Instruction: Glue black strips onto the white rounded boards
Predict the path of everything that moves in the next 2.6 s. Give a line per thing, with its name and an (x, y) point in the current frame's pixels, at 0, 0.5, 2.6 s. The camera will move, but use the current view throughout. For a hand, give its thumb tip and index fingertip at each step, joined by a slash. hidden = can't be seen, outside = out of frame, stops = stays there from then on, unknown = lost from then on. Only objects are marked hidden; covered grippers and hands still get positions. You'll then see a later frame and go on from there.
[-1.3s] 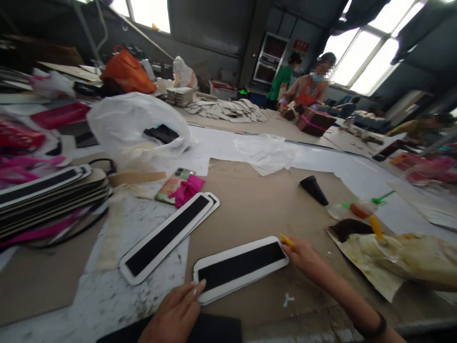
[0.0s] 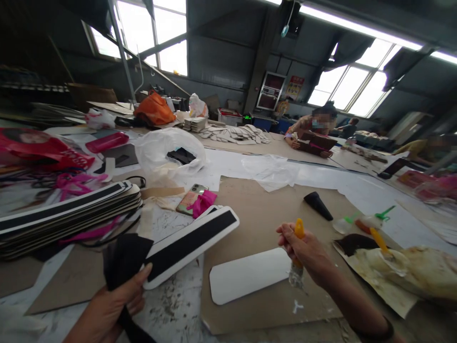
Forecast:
white rounded board with black strip: (191, 246) (173, 246) (173, 246)
yellow-handled glue brush: (298, 250) (279, 260) (307, 270)
bunch of black strips: (127, 267) (199, 335) (215, 335)
left hand: (154, 268)/(136, 283) (197, 320)/(214, 305) (198, 314)/(217, 304)
right hand: (284, 225)/(278, 236) (270, 258)/(266, 261) (293, 263)/(295, 267)

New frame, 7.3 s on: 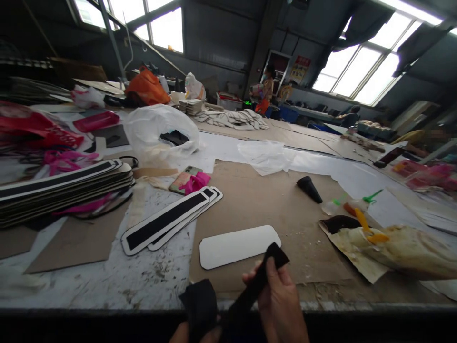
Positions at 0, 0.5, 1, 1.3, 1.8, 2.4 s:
bunch of black strips: hidden hidden hidden (168, 265) (182, 274) (205, 285)
single black strip: (263, 273) (279, 276) (272, 261) (208, 287) (218, 251) (216, 249)
right hand: (269, 257)/(264, 260) (282, 270)/(293, 287) (273, 257)/(277, 269) (212, 278)/(217, 283) (220, 244)/(223, 250) (218, 244)/(222, 250)

